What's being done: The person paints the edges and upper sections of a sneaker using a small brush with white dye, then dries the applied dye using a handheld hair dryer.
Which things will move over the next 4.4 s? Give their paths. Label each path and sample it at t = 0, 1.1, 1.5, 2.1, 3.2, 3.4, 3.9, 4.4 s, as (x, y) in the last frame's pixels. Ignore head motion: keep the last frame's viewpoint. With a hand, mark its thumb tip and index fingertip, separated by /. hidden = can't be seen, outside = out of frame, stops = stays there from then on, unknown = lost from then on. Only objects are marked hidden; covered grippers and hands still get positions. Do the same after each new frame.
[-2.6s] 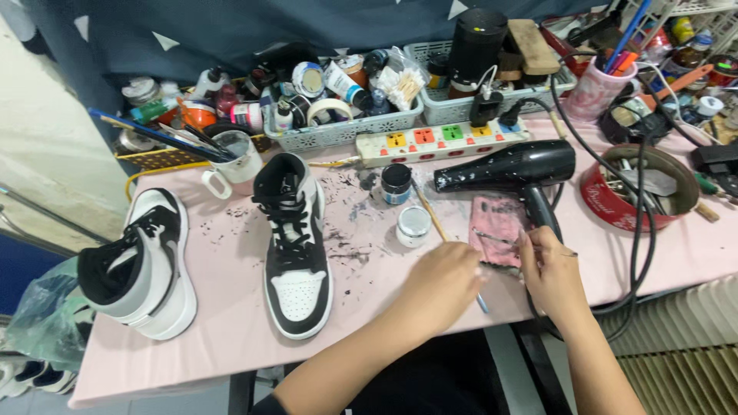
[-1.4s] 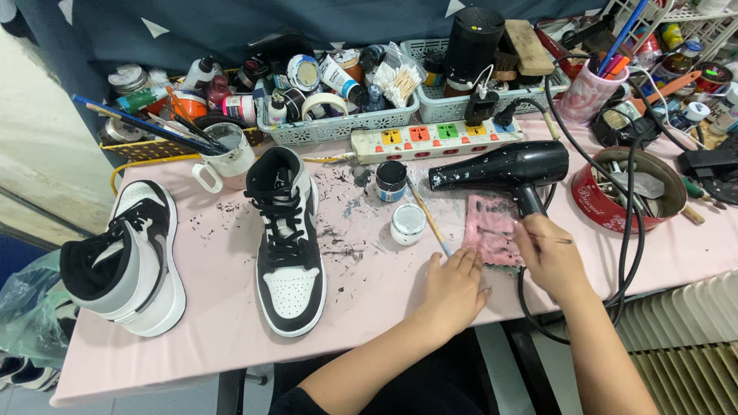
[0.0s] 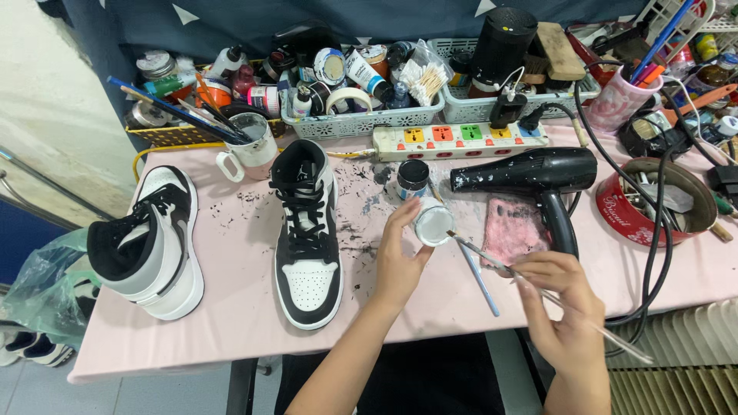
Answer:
thin clear-handled paintbrush: (547, 295) (483, 281) (531, 255) (494, 279) (510, 260) (527, 245) (529, 244) (532, 232)
left hand: (435, 242)/(419, 208) (436, 244)/(423, 213) (435, 244)/(424, 212) (437, 246)/(425, 209) (434, 243)/(427, 210) (427, 242)/(424, 209) (427, 242)/(421, 208) (431, 246)/(405, 203)
right hand: (523, 281)/(533, 279) (461, 263)/(469, 261) (516, 242)/(522, 248) (463, 265)/(468, 256) (489, 253)/(491, 250) (514, 238)/(515, 240) (508, 234)/(513, 240) (536, 220)/(535, 240)

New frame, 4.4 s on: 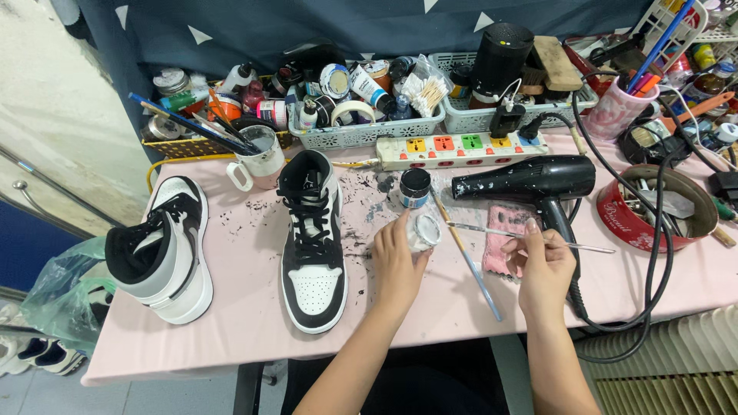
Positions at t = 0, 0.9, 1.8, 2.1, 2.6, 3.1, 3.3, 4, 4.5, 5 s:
black, white and grey high-top sneaker: (311, 242) (311, 242) (311, 242) (311, 242) (311, 242) (311, 242) (311, 242) (312, 242) (312, 239) (317, 220)
small jar of white dye: (423, 232) (433, 233) (442, 232) (435, 229) (456, 232) stops
thin clear-handled paintbrush: (529, 237) (538, 246) (515, 240) (529, 235) (540, 229) (516, 240) (501, 237) (493, 246) (503, 252) (503, 246)
left hand: (431, 252)/(404, 211) (437, 254)/(420, 214) (437, 254)/(430, 218) (437, 252)/(424, 215) (444, 264)/(415, 207) (261, 223)/(312, 200) (270, 208)/(299, 205) (338, 197)/(259, 172) (320, 195)/(282, 177) (272, 183)/(276, 171)
right hand: (532, 226)/(532, 246) (538, 232)/(537, 248) (502, 228)/(507, 246) (521, 219)/(522, 236) (544, 219)/(542, 221) (526, 230)/(515, 243) (509, 227)/(497, 234) (500, 235)/(488, 242) (510, 244)/(493, 245) (502, 247)/(497, 243)

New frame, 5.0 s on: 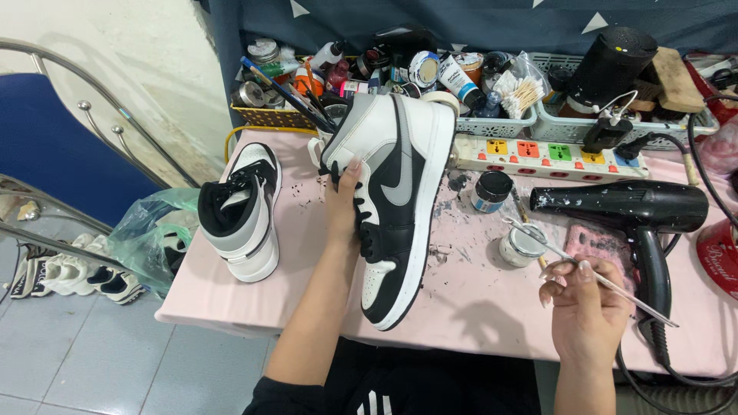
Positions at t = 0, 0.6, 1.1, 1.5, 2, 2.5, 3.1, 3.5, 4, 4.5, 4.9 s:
black, white and grey high-top sneaker: (394, 207) (412, 193) (426, 171) (429, 166) (429, 161) (428, 166) (429, 169) (428, 171) (427, 171) (424, 169) (419, 171)
thin clear-handled paintbrush: (587, 271) (615, 258) (592, 237) (566, 227) (543, 222) (522, 219) (529, 222) (523, 230) (522, 228) (543, 203) (534, 207)
left hand: (355, 163)/(355, 151) (374, 152)/(380, 145) (386, 135)/(396, 132) (392, 136)/(410, 136) (405, 127)/(411, 132) (411, 128)/(411, 130) (411, 130)/(410, 133) (409, 130)/(409, 134) (410, 131)/(409, 134) (407, 126)/(409, 131) (399, 126)/(402, 126)
right hand: (586, 271)/(580, 266) (618, 256)/(608, 269) (609, 229)/(604, 250) (582, 213)/(587, 221) (544, 204)/(548, 220) (493, 217)/(505, 227) (496, 219)/(507, 230) (486, 229)/(495, 236) (487, 225)/(500, 235) (536, 183)/(543, 204) (513, 197)/(519, 211)

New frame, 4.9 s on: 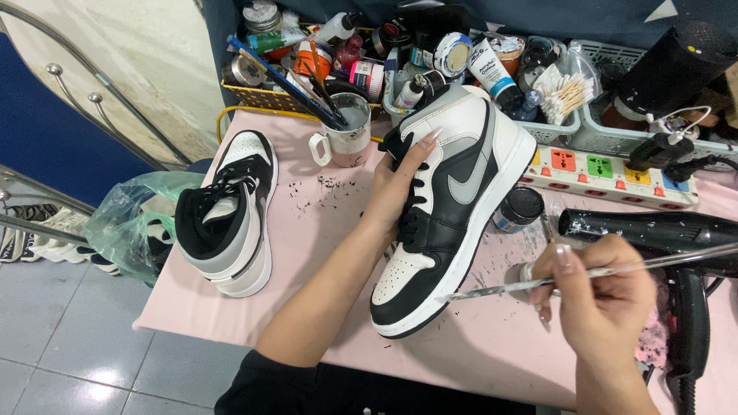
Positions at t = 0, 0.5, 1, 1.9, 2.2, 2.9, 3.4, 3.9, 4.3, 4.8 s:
thin clear-handled paintbrush: (594, 273) (594, 260) (592, 256) (594, 248) (561, 268) (588, 256) (597, 246) (599, 241) (589, 247) (606, 312)
left hand: (427, 142)/(428, 134) (424, 143)/(428, 135) (423, 144)/(426, 139) (424, 146)/(427, 141) (423, 147)/(426, 140) (421, 147)/(422, 137) (420, 150)/(421, 139) (420, 150)/(423, 141) (419, 152)/(421, 144) (418, 152)/(419, 149)
right hand: (567, 255)/(573, 274) (574, 240)/(583, 260) (568, 238)/(577, 257) (557, 236)/(565, 250) (524, 261)/(533, 275) (551, 246)/(559, 259) (557, 232)/(566, 249) (565, 228)/(572, 243) (547, 236)/(555, 254) (579, 271)/(596, 282)

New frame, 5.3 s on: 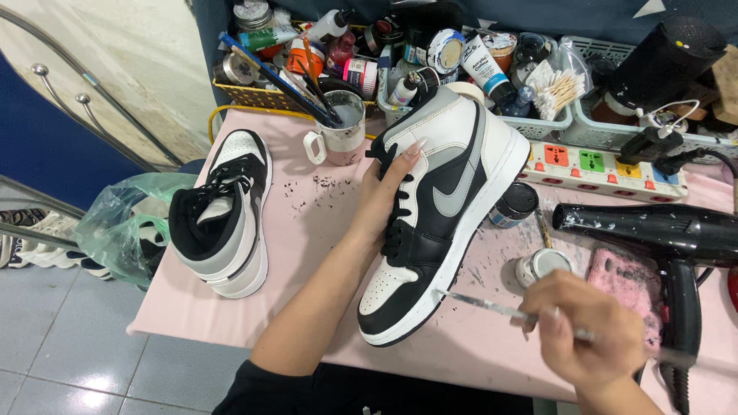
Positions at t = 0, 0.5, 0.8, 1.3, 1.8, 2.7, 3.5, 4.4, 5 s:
black, white and grey high-top sneaker: (438, 211) (438, 212) (438, 211) (438, 213) (435, 211) (430, 212) (437, 237) stops
thin clear-handled paintbrush: (565, 329) (594, 319) (557, 345) (601, 327) (527, 361) (667, 271) (593, 285) (678, 258) (581, 270)
left hand: (411, 155)/(414, 148) (408, 154)/(414, 147) (408, 155)/(413, 148) (408, 156)/(411, 149) (407, 153)/(406, 152) (399, 163)/(431, 164) (413, 178)/(440, 188) stops
right hand: (553, 299)/(565, 304) (566, 275)/(592, 279) (529, 298)/(529, 316) (580, 290)/(596, 295) (515, 334)/(528, 347) (726, 263)/(711, 278) (558, 274)/(585, 282) (660, 238)/(666, 258) (553, 267)/(576, 270)

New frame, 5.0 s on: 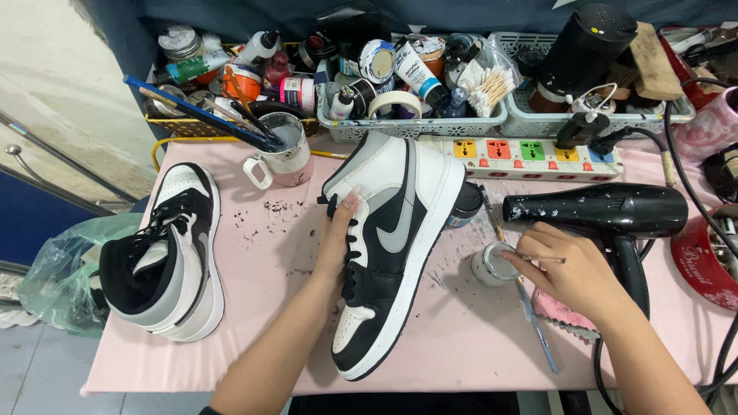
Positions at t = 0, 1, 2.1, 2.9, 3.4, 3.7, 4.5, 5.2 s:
thin clear-handled paintbrush: (532, 257) (602, 229) (601, 234) (563, 260) (549, 313) (490, 342) (507, 331) (557, 308)
right hand: (506, 258)/(527, 258) (565, 224)/(575, 239) (575, 223)/(585, 243) (527, 247)/(541, 265) (508, 272)/(527, 281) (477, 322)/(498, 328) (472, 304)/(503, 309) (518, 279)/(534, 281)

